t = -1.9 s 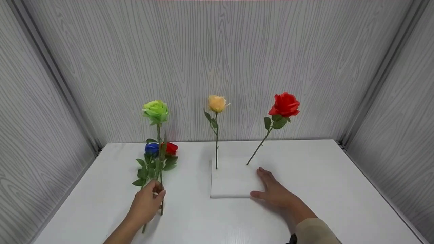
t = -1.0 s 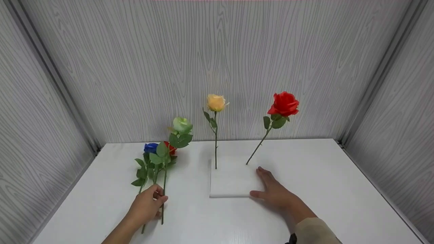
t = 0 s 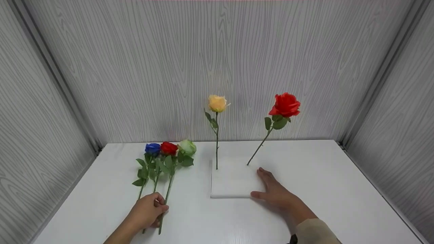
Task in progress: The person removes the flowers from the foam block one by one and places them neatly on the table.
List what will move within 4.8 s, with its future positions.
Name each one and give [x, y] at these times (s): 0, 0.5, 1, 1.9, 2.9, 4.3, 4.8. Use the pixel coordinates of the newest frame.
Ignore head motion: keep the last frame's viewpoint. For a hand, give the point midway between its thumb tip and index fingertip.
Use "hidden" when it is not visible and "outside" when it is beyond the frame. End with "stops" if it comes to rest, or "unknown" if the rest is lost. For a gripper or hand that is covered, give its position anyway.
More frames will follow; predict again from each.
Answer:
left hand: [164, 204] [164, 206] [164, 207] [167, 203] [212, 162] [215, 156] [215, 154]

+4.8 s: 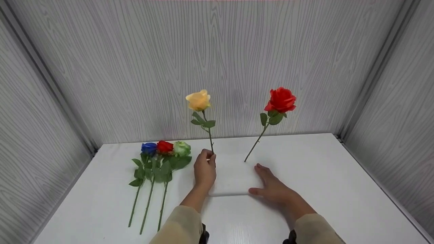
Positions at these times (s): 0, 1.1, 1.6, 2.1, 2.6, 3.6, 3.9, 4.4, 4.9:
pale yellow rose: [209, 129] [202, 134] [193, 141] [187, 149] [180, 158] [179, 166] [181, 167] [183, 170] [184, 175]
left hand: [212, 152] [204, 162] [195, 171] [188, 181] [178, 191] [173, 199] [174, 200] [175, 202] [174, 204]

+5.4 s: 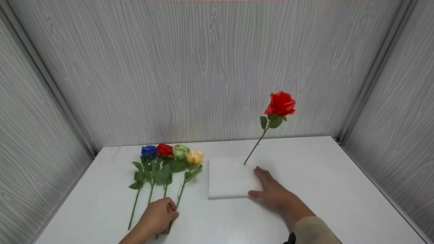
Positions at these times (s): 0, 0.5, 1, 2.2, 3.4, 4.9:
large open red rose: [267, 127] [267, 127] [267, 127] [267, 127] [267, 127] [256, 140]
left hand: [174, 210] [173, 211] [173, 210] [220, 183] [241, 158] [246, 154]

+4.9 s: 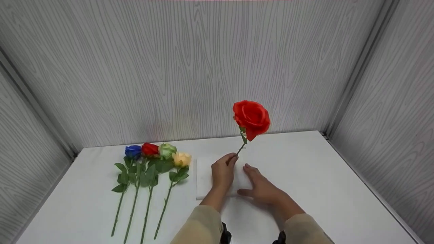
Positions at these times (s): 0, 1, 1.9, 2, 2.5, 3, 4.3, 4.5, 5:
large open red rose: [245, 138] [225, 115] [211, 120] [207, 123] [185, 128] [173, 138] [121, 155] [116, 159] [103, 170]
left hand: [234, 152] [230, 154] [211, 165] [206, 167] [185, 171] [172, 180] [120, 198] [114, 201] [103, 213]

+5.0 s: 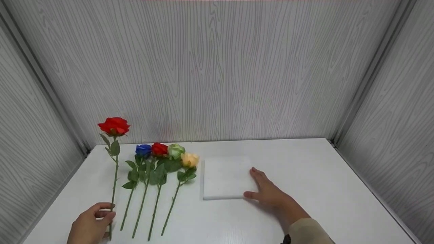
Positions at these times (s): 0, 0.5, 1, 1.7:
large open red rose: [117, 166] [113, 174] [119, 177] [125, 178]

